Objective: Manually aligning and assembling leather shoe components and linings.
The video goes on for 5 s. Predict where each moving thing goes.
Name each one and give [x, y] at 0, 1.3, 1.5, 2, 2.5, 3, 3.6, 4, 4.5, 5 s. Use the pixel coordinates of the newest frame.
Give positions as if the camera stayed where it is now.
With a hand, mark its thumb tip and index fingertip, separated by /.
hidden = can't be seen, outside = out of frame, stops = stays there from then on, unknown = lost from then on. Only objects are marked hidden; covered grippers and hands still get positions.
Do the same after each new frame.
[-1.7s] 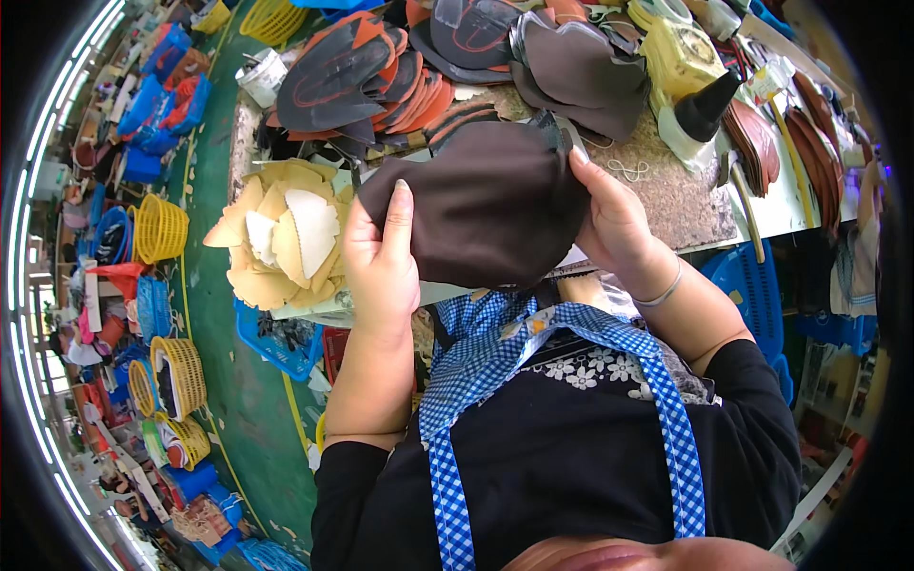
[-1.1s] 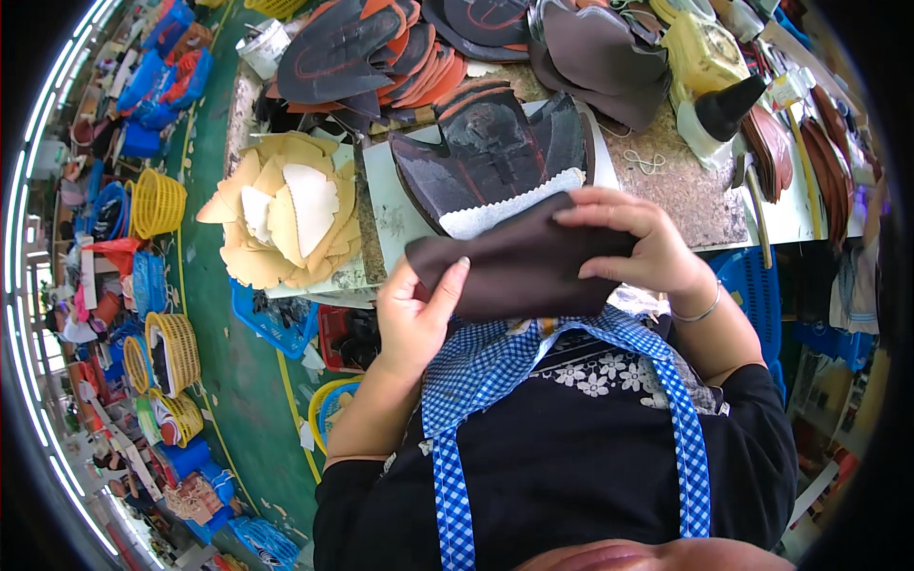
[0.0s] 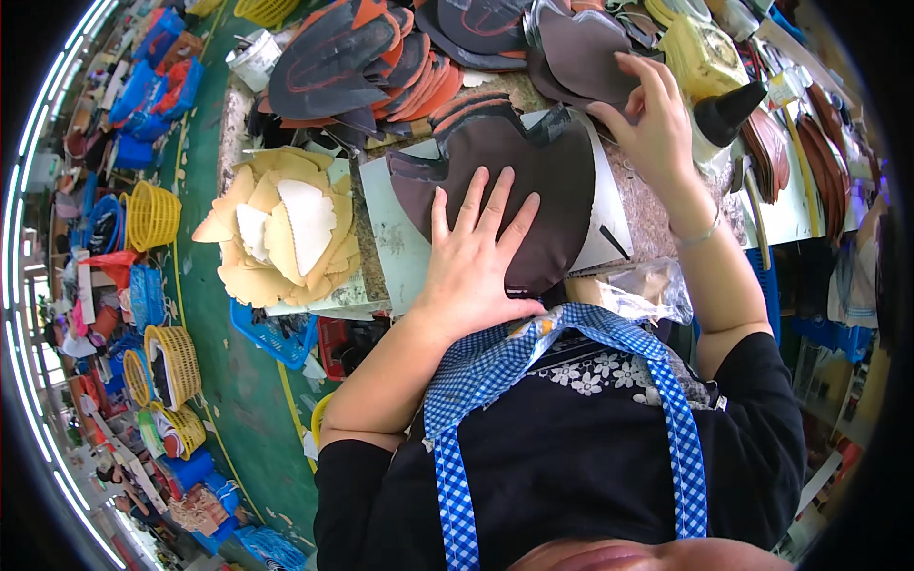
white serrated toe reinforcement: [306, 223] [283, 204] [461, 209] [415, 159] [507, 155] [527, 285] [512, 259] [524, 259] stops
yellow backing paper: hidden hidden hidden hidden [553, 143] [603, 181] [651, 223] stops
dark brown fabric lining: [586, 54] [586, 54] [586, 54] [586, 54] [586, 54] [586, 54] [586, 54] [586, 54] [578, 35] [512, 164]
left hand: [538, 300]/[532, 197] [314, 221]/[296, 219] [432, 241]/[422, 216] [490, 198]/[488, 185] [502, 207]/[509, 223] [487, 325]/[496, 293] [467, 230]/[424, 204] [504, 241]/[475, 212] [570, 212]/[526, 142] [474, 191]/[450, 156]
right hand: [590, 128]/[607, 68] [554, 201]/[564, 147] [516, 210]/[511, 146] [517, 197]/[502, 164] [576, 134]/[553, 132] [592, 319]/[583, 248] [545, 237]/[564, 218] [572, 100]/[591, 82] [583, 54]/[577, 57] [524, 139]/[522, 122]

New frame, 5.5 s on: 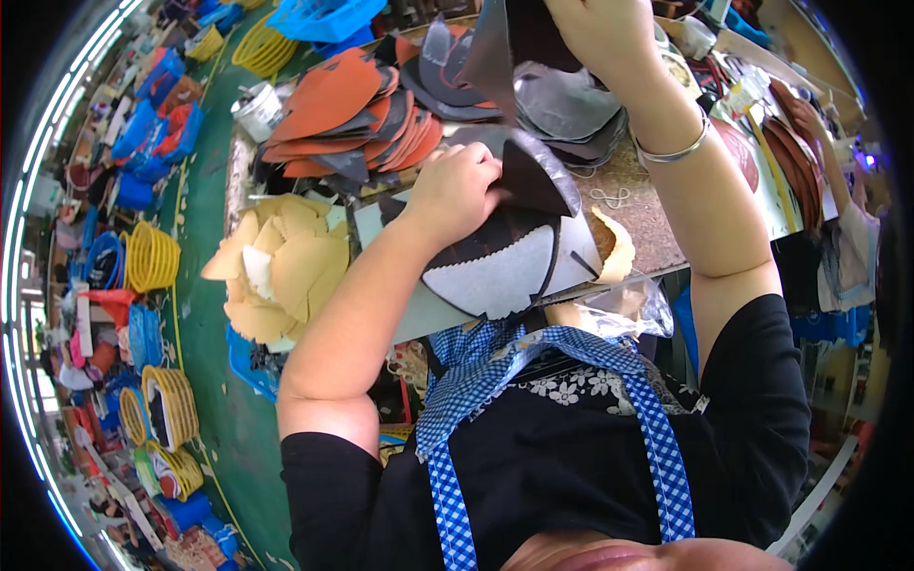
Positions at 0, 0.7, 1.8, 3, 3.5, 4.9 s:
dark brown fabric lining: [526, 171] [499, 96] [447, 194] [422, 184] [382, 271] [514, 276]
dark brown fabric lining: [517, 40] [504, 55] [483, 106] stops
clear plastic backing film: hidden hidden hidden [453, 166] [627, 309] [606, 310]
left hand: [506, 196]/[498, 161] [567, 128]/[568, 118] [489, 219]/[474, 212] [362, 156]/[371, 170] [318, 172]/[352, 168] [432, 299]/[416, 299]
right hand: outside [573, 74]/[568, 63] [508, 197]/[498, 192] [475, 132]/[476, 130] [651, 276]/[652, 270] [571, 283]/[564, 200]

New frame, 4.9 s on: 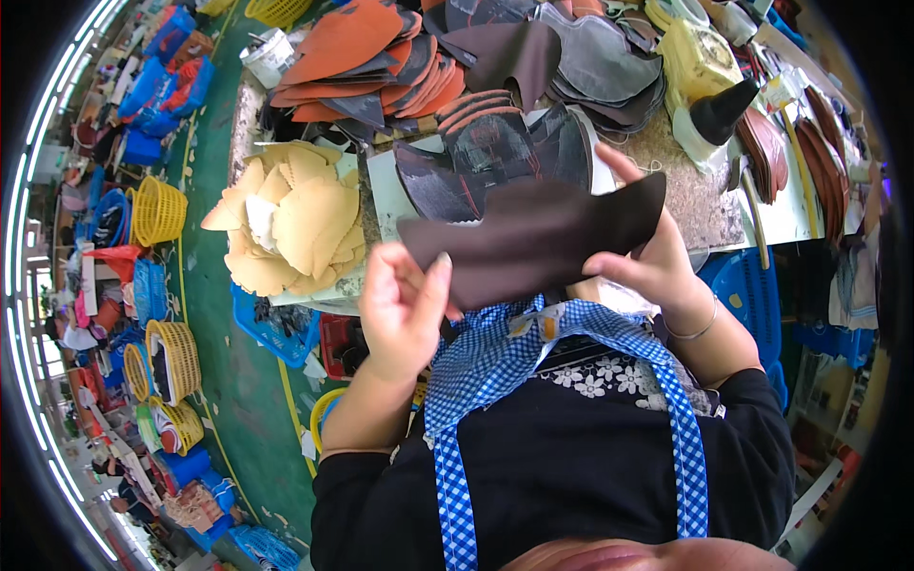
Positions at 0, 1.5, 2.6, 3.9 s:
dark brown fabric lining: [536, 240] [529, 183] [529, 183] hidden
black and orange leather shoe upper: [340, 40] [340, 40] [521, 18] [523, 233]
white serrated toe reinforcement: [317, 221] [317, 221] [317, 221] [407, 169]
left hand: [443, 260]/[426, 259] [524, 248]/[521, 185] [448, 30]/[441, 11] [325, 211]/[291, 195]
right hand: [597, 253]/[593, 162] [591, 124]/[609, 77] [477, 146]/[496, 27] [427, 193]/[421, 174]

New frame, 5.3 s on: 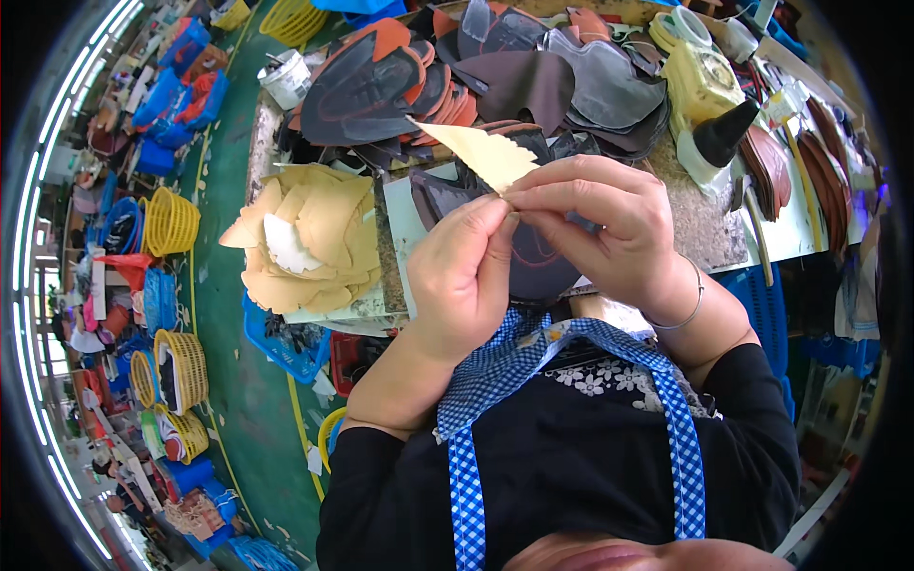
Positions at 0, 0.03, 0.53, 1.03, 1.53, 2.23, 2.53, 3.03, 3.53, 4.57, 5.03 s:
dark brown fabric lining: [521, 86] [521, 86] [521, 86] [521, 86] [521, 86] [528, 85] [499, 73] [416, 189] [450, 188] [516, 142] [460, 107]
white serrated toe reinforcement: [483, 153] [485, 154] [548, 227] [548, 213] [534, 257] [538, 264] stops
yellow backing paper: hidden hidden [574, 165] hidden hidden [652, 241] stops
clear plastic backing film: hidden hidden hidden hidden hidden hidden hidden hidden hidden [502, 146] [453, 100]
left hand: [504, 218]/[505, 201] [507, 218]/[508, 200] [469, 212]/[474, 236] [539, 326]/[536, 254] [499, 254]/[465, 222] [542, 287]/[539, 270] [521, 188]/[520, 174] [494, 193]/[503, 168] [511, 210]/[514, 185] [525, 161]/[501, 168] [414, 129]/[430, 133]
right hand: [536, 216]/[526, 200] [535, 218]/[527, 204] [579, 157]/[542, 163] [585, 299]/[586, 224] [568, 245]/[591, 225] [551, 72]/[572, 68] [511, 75]/[497, 46] [533, 184]/[492, 157] [549, 193]/[532, 173] [539, 157]/[535, 149] [449, 162]/[456, 154]

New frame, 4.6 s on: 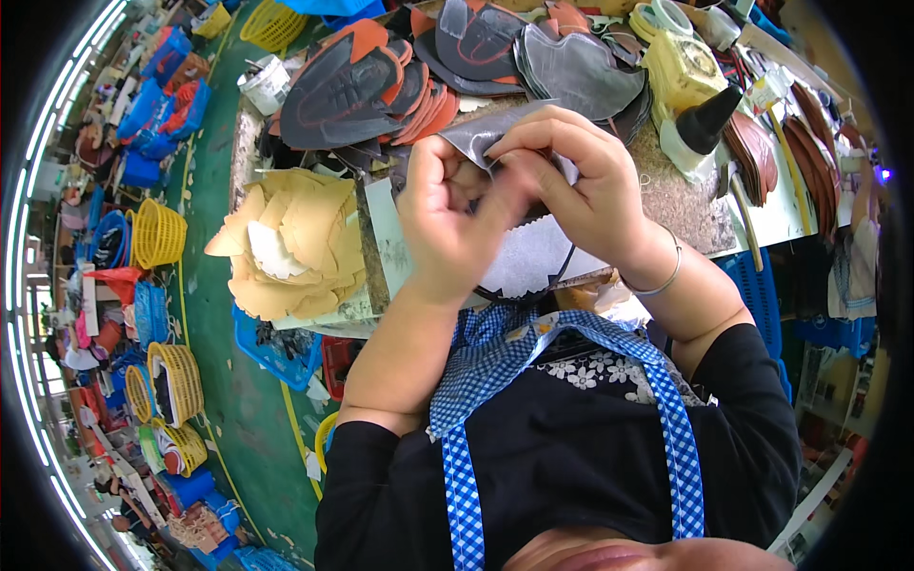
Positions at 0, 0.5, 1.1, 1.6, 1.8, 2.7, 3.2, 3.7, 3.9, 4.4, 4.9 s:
dark brown fabric lining: [493, 138] [438, 109] [457, 245] [439, 231] [469, 305] [416, 324] [431, 318] [464, 213] [510, 200] [518, 251] [531, 291]
clear plastic backing film: [478, 143] [429, 99] [610, 263] [532, 210] hidden hidden hidden hidden hidden hidden hidden
left hand: [502, 157]/[479, 165] [392, 130]/[408, 133] [327, 164]/[367, 151] [364, 134]/[443, 125] [361, 182]/[445, 145] [289, 243]/[362, 268] [307, 228]/[361, 248] [458, 179]/[472, 173] [601, 320]/[567, 253] [428, 198]/[456, 182] [481, 289]/[470, 263]
right hand: [516, 153]/[512, 144] [427, 161]/[433, 153] [648, 244]/[640, 249] [650, 266]/[676, 198] [553, 346]/[531, 229] [550, 299]/[540, 264] [536, 252]/[530, 242] [561, 159]/[512, 204] [551, 151]/[510, 174] [565, 179]/[518, 187] [577, 303]/[567, 226]

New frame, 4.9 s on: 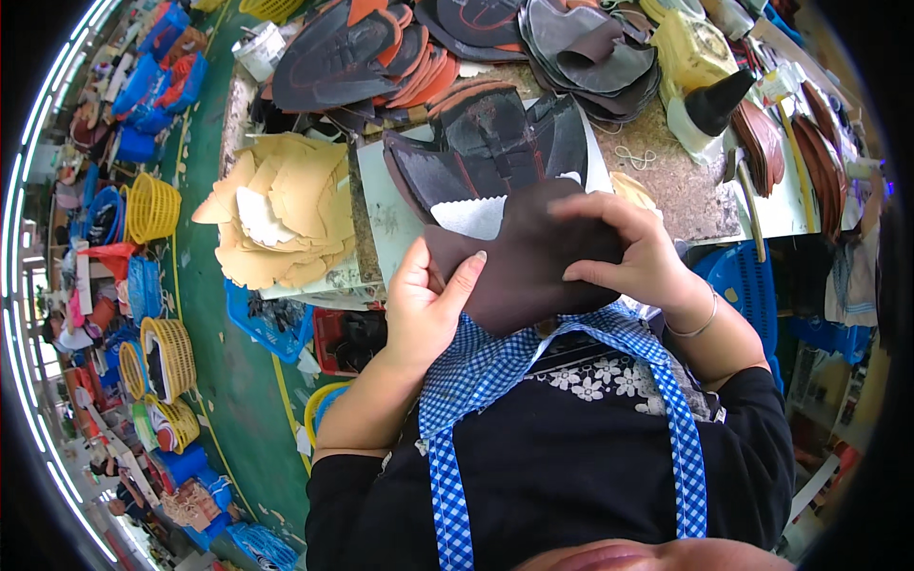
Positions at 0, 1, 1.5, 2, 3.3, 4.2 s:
dark brown fabric lining: [528, 260] [500, 188] [486, 186] [486, 186] hidden hidden
yellow-backed serrated toe reinforcement: hidden hidden hidden hidden [441, 163] [532, 68]
left hand: [475, 257]/[465, 230] [461, 184]/[434, 141] [505, 234]/[491, 162] [357, 97]/[352, 84] [454, 203]/[408, 140] [313, 135]/[290, 132]
right hand: [576, 276]/[569, 193] [523, 176]/[499, 125] [517, 196]/[508, 130] [544, 227]/[498, 110] [467, 132]/[449, 110] [590, 49]/[580, 30]

